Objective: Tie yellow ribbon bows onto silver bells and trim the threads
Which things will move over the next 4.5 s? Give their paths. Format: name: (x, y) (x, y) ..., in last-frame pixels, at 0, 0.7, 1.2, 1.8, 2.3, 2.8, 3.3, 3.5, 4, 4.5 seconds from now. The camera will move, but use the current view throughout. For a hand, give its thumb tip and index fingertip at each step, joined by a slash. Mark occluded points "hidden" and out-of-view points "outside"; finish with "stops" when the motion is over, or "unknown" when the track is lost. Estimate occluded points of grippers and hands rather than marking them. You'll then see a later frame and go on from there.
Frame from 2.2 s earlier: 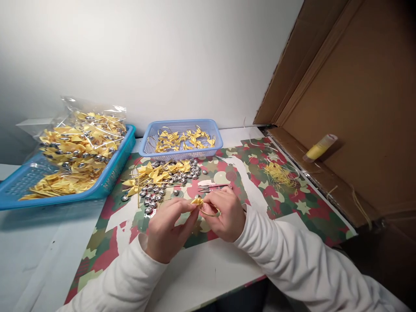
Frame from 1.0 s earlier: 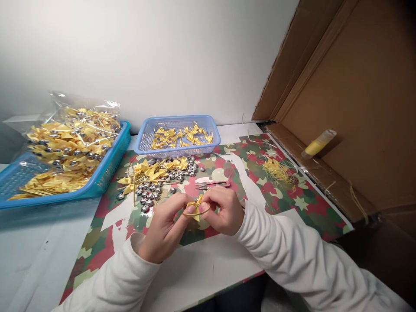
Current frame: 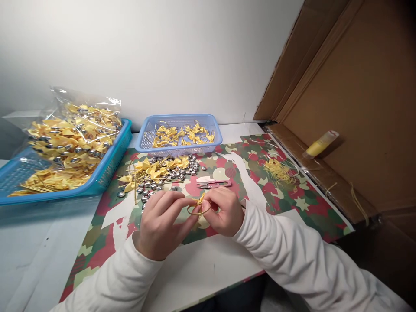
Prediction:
pink-handled thread snips: (215, 184) (215, 184) (215, 184) (213, 184) (214, 179) (211, 180) (205, 194) (205, 195) (205, 196) (210, 180)
left hand: (197, 205)/(195, 206) (197, 204)/(194, 209) (187, 203)/(192, 194) (194, 212)/(200, 220) (202, 204)/(192, 207) (202, 201)/(189, 199) (201, 203)/(188, 197) (202, 203)/(189, 198) (202, 204)/(191, 199) (196, 194)/(189, 198)
right hand: (205, 202)/(207, 213) (205, 201)/(207, 213) (204, 200)/(206, 209) (212, 187)/(218, 183) (219, 180)/(220, 182) (214, 180)/(211, 182) (206, 195)/(214, 198) (205, 196)/(216, 200) (205, 197)/(215, 202) (215, 181)/(220, 186)

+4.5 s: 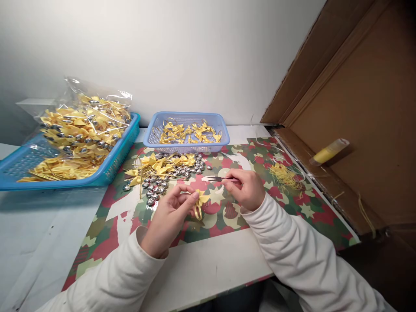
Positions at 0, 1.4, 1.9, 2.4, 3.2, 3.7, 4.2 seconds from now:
pink-handled thread snips: (219, 179) (218, 192) (218, 192) (218, 193) (218, 193) (219, 196) (222, 190)
left hand: (203, 193)/(195, 196) (208, 203)/(200, 197) (208, 205)/(200, 198) (208, 204)/(199, 197) (209, 202)/(196, 196) (210, 208)/(198, 197) (209, 207)/(196, 197)
right hand: (222, 181)/(226, 187) (218, 195)/(221, 191) (217, 196)/(222, 193) (218, 196)/(223, 194) (218, 197)/(223, 195) (217, 198)/(224, 200) (220, 191)/(227, 194)

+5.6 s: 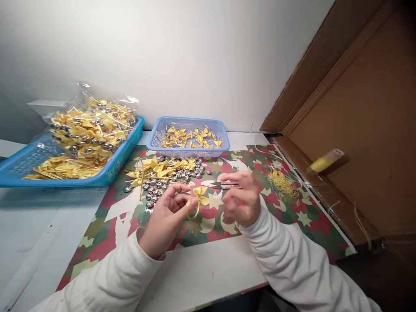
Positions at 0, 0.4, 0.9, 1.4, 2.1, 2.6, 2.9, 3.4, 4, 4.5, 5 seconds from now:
yellow ribbon bow with silver bell and loop: (200, 197) (208, 206) (208, 202) (205, 207) (204, 217) (203, 204) (201, 205) (205, 213) (200, 214) (203, 211) (204, 141)
left hand: (199, 199)/(189, 194) (202, 208)/(200, 206) (198, 213)/(200, 213) (198, 218)/(205, 222) (201, 203)/(206, 201) (202, 197)/(196, 193) (199, 199)/(198, 194) (199, 208)/(198, 214) (198, 205)/(191, 216) (200, 204)/(197, 204) (182, 188)/(178, 190)
right hand: (222, 197)/(219, 203) (209, 199)/(210, 205) (211, 202)/(210, 197) (213, 206)/(211, 209) (213, 210)/(205, 211) (212, 208)/(216, 205) (209, 204)/(207, 204) (209, 203)/(206, 206) (205, 208)/(209, 211) (208, 205)/(209, 207) (202, 144)/(199, 147)

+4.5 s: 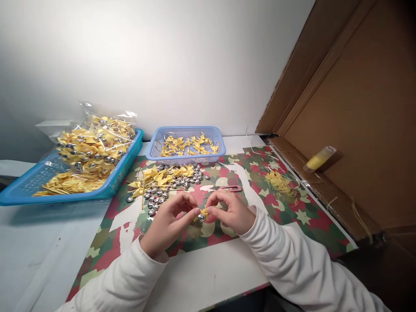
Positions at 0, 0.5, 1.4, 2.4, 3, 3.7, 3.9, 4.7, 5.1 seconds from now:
yellow ribbon bow with silver bell and loop: (202, 215) (200, 148) hidden hidden hidden hidden hidden hidden hidden
thin yellow thread: hidden hidden (152, 193) (203, 198) (195, 197) (189, 191) (190, 193) (190, 200) (188, 199)
left hand: (199, 208)/(196, 209) (181, 195)/(177, 197) (134, 182)/(137, 183) (201, 212)/(201, 217) (201, 207)/(205, 197) (186, 190)/(192, 186) (190, 194)/(194, 190) (196, 206)/(194, 209) (193, 198)/(188, 207)
right hand: (207, 209)/(208, 211) (198, 151)/(195, 154) (171, 200)/(174, 202) (209, 180)/(212, 178) (192, 196)/(198, 193) (190, 195)/(192, 198) (191, 195)/(192, 197) (188, 200)/(192, 200) (187, 201)/(191, 196)

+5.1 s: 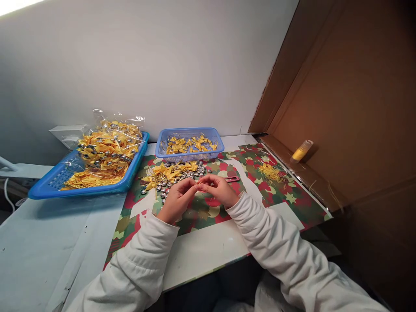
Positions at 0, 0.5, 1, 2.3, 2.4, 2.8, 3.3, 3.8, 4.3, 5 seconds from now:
left hand: (201, 184)/(197, 192) (199, 184)/(196, 191) (197, 187)/(194, 193) (199, 190)/(193, 197) (199, 190)/(193, 198) (198, 189)/(192, 196) (198, 187)/(194, 195) (199, 188)/(194, 196) (195, 181)/(191, 192) (193, 180)/(189, 192)

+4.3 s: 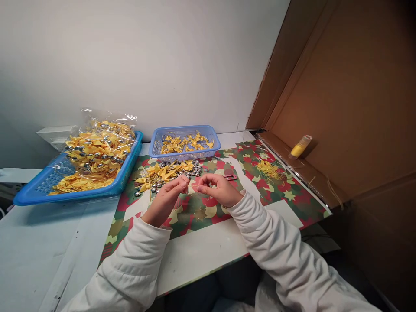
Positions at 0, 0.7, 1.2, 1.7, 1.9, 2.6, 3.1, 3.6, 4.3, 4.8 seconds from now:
left hand: (189, 182)/(186, 193) (187, 181)/(183, 194) (191, 182)/(186, 194) (188, 181)/(183, 192) (184, 179)/(180, 190) (179, 179)/(175, 190) (182, 179)/(179, 189) (183, 179)/(181, 190) (200, 200)/(202, 197) (192, 182)/(197, 184)
right hand: (194, 187)/(200, 190) (198, 191)/(199, 188) (196, 189)/(196, 198) (200, 191)/(201, 198) (201, 190)/(203, 196) (207, 178)/(207, 185) (207, 176)/(207, 182) (188, 195)/(191, 198) (195, 191)/(196, 193) (196, 186)/(196, 189)

